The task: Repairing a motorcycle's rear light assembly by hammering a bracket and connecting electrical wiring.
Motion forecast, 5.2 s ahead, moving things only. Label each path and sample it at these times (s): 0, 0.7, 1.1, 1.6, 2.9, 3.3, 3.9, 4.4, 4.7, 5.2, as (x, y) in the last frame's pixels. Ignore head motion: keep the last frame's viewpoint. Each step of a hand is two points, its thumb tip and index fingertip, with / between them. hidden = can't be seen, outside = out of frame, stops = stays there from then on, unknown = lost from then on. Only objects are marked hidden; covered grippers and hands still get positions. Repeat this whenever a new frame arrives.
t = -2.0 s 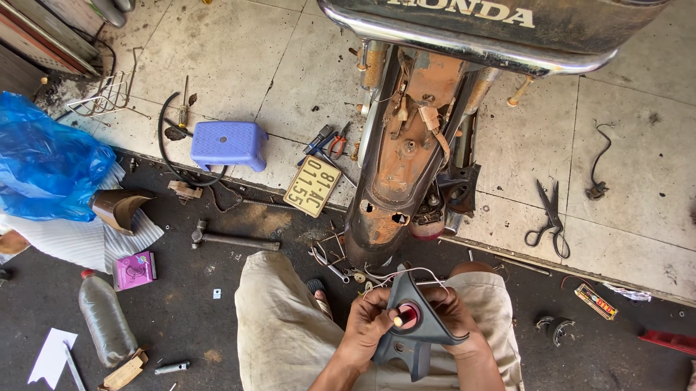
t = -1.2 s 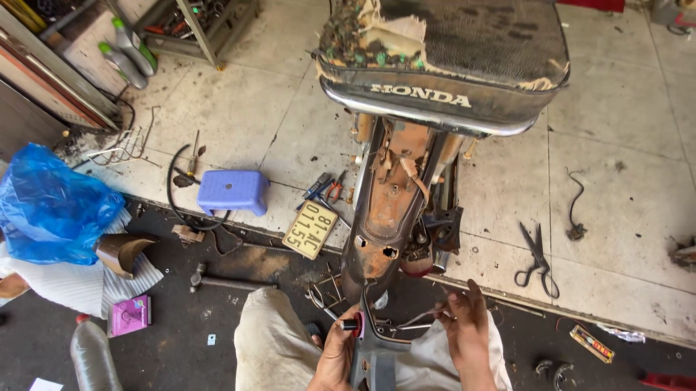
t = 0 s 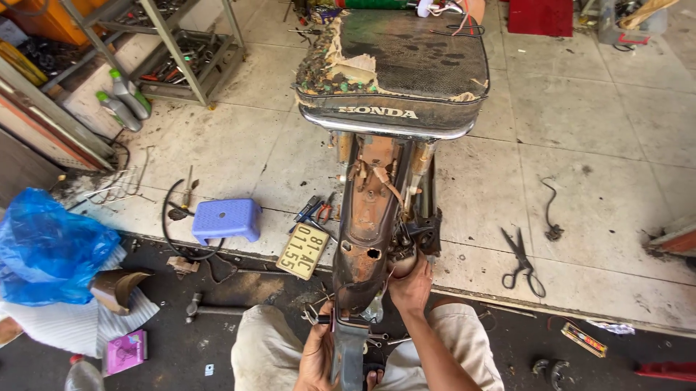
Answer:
gray plastic housing with LED bulb: (348, 350) (359, 346) (359, 365) (336, 346) (384, 327) (386, 324) (357, 325) (343, 321) (361, 318) (347, 314)
red tail light with metal bracket: (403, 264) (439, 303) (450, 339) (423, 329) (417, 333) (415, 349) (403, 344) stops
left hand: (329, 326)/(332, 303) (335, 325)/(352, 309) (334, 334)/(350, 313) (310, 321)/(321, 297) (365, 315)/(359, 305) (362, 309)/(361, 299) (332, 307)/(336, 295) (301, 296)/(305, 281) (328, 293)/(326, 283) (306, 289)/(307, 278)
right hand: (386, 268)/(418, 249) (438, 319)/(468, 295) (473, 354)/(465, 326) (438, 341)/(468, 298) (411, 344)/(394, 313) (418, 335)/(401, 324) (392, 347)/(392, 338) (416, 313)/(409, 297) (427, 289)/(426, 282) (449, 308)/(460, 312)

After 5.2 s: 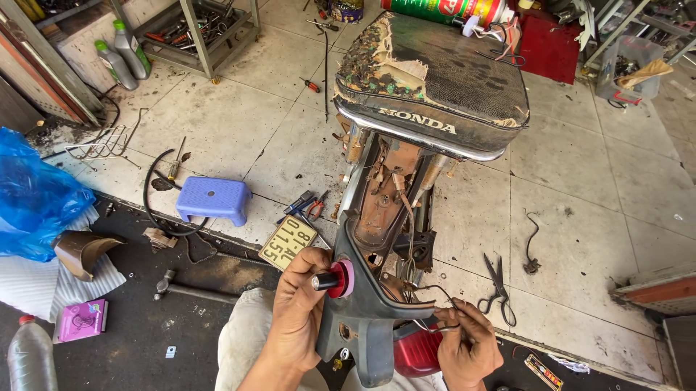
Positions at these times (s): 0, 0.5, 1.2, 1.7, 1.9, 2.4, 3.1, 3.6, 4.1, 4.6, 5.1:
gray plastic housing with LED bulb: (362, 310) (357, 306) (348, 322) (350, 322) (349, 322) (349, 324) (358, 350) (416, 370) (418, 363) (418, 363) (413, 360)
left hand: (324, 280)/(323, 269) (319, 281)/(319, 269) (310, 293)/(309, 281) (314, 293)/(313, 283) (311, 292)/(311, 283) (317, 298)/(315, 283) (336, 327)/(341, 319) outside (407, 388)/(401, 387) (403, 389)/(399, 387) (398, 390)/(396, 384)
right hand: (452, 315)/(463, 321) (459, 313)/(461, 306) (444, 310)/(449, 305) (433, 315)/(438, 305) (430, 313)/(438, 306) (415, 310)/(412, 297) (411, 310)/(407, 305) (407, 309)/(399, 280) (417, 306)/(393, 287) (413, 314)/(402, 309) (426, 270)/(423, 265)

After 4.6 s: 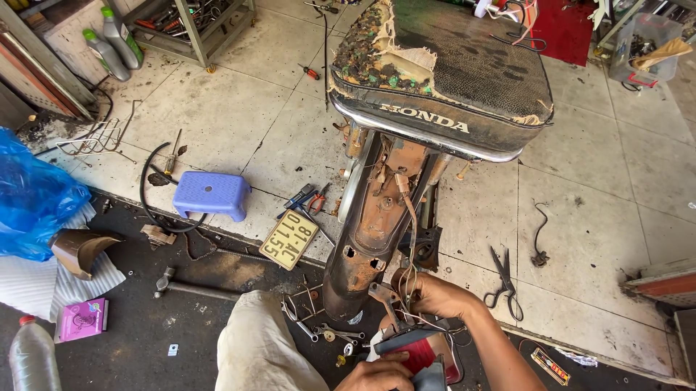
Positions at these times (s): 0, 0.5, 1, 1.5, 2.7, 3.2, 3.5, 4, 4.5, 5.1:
left hand: outside outside/(401, 390) outside/(403, 390) outside/(403, 388) outside outside outside (407, 381)/(407, 379) (414, 383)/(411, 380) (416, 390)/(415, 385)
right hand: (417, 314)/(405, 309) (430, 270)/(427, 264) (416, 305)/(416, 293) (413, 319)/(403, 310) (422, 323)/(423, 296) (412, 310)/(410, 305) (419, 288)/(411, 280) (416, 291)/(404, 279) (423, 289)/(414, 293) (404, 284)/(405, 281)

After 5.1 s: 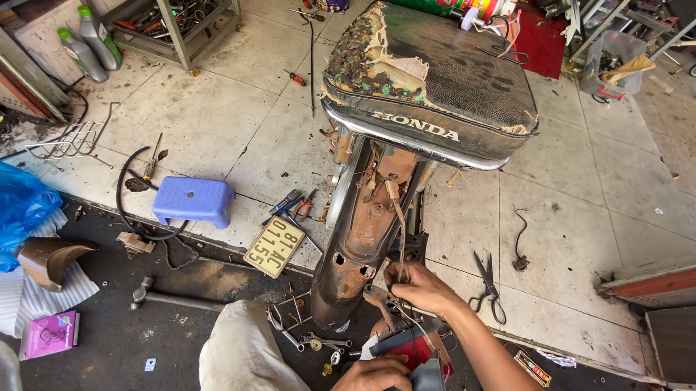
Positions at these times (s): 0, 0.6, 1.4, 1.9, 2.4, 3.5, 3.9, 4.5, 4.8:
gray plastic housing with LED bulb: (420, 369) (417, 367) (410, 364) (399, 363) (373, 353) (389, 321) stops
left hand: outside outside (393, 387)/(396, 374) (388, 381)/(380, 357) (354, 354)/(348, 339) (381, 333)/(382, 302) (374, 317)/(388, 297) (372, 318)/(388, 296) (367, 306)/(375, 284)
right hand: (391, 291)/(391, 288) (417, 309)/(397, 296) (413, 310)/(387, 274) (407, 313)/(379, 286) (409, 305)/(390, 294) (428, 297)/(435, 290) (433, 301)/(436, 288) (430, 301)/(430, 287) (427, 302)/(429, 289)

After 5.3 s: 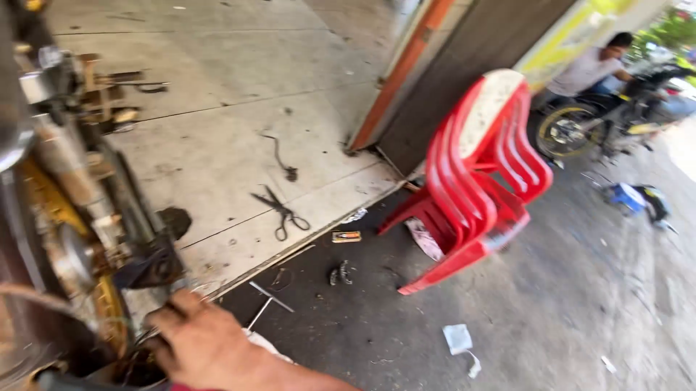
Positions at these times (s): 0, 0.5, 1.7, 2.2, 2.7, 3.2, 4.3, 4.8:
red tail light with metal bracket: (185, 387) outside outside outside outside (238, 386) outside outside
right hand: (158, 349)/(151, 325) (171, 354)/(166, 324) (193, 327)/(185, 322) (185, 334)/(173, 327) (200, 328)/(190, 321) (222, 328)/(218, 315) (226, 342)/(225, 321) (214, 343)/(212, 323)

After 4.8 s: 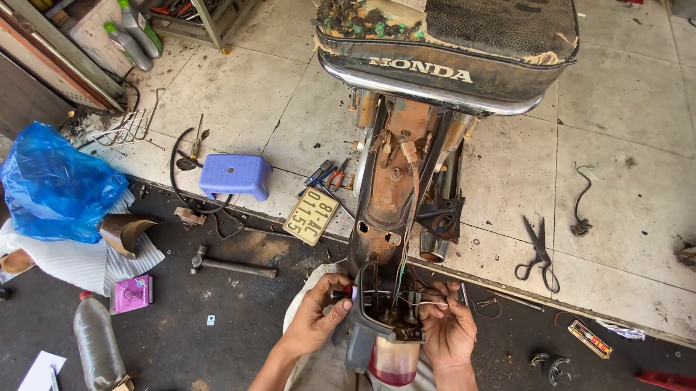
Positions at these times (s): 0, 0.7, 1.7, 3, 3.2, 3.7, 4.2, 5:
gray plastic housing with LED bulb: (363, 320) (369, 320) (366, 316) (366, 317) (367, 314) (362, 312) (401, 292) (383, 302)
red tail light with metal bracket: (396, 352) (404, 345) (401, 348) (402, 353) (404, 354) (403, 352) (409, 352) (414, 357)
left hand: (353, 305)/(352, 289) (355, 313)/(366, 299) (352, 316)/(369, 293) (358, 331)/(375, 296) (367, 326)/(380, 299) (372, 300)/(376, 282) (412, 275)/(391, 248) (381, 322)/(353, 268)
right hand: (451, 302)/(458, 287) (455, 301)/(459, 288) (431, 310)/(428, 296) (441, 325)/(437, 317) (440, 323)/(432, 317) (444, 315)/(438, 313) (451, 313)/(437, 318) (459, 310)/(445, 308)

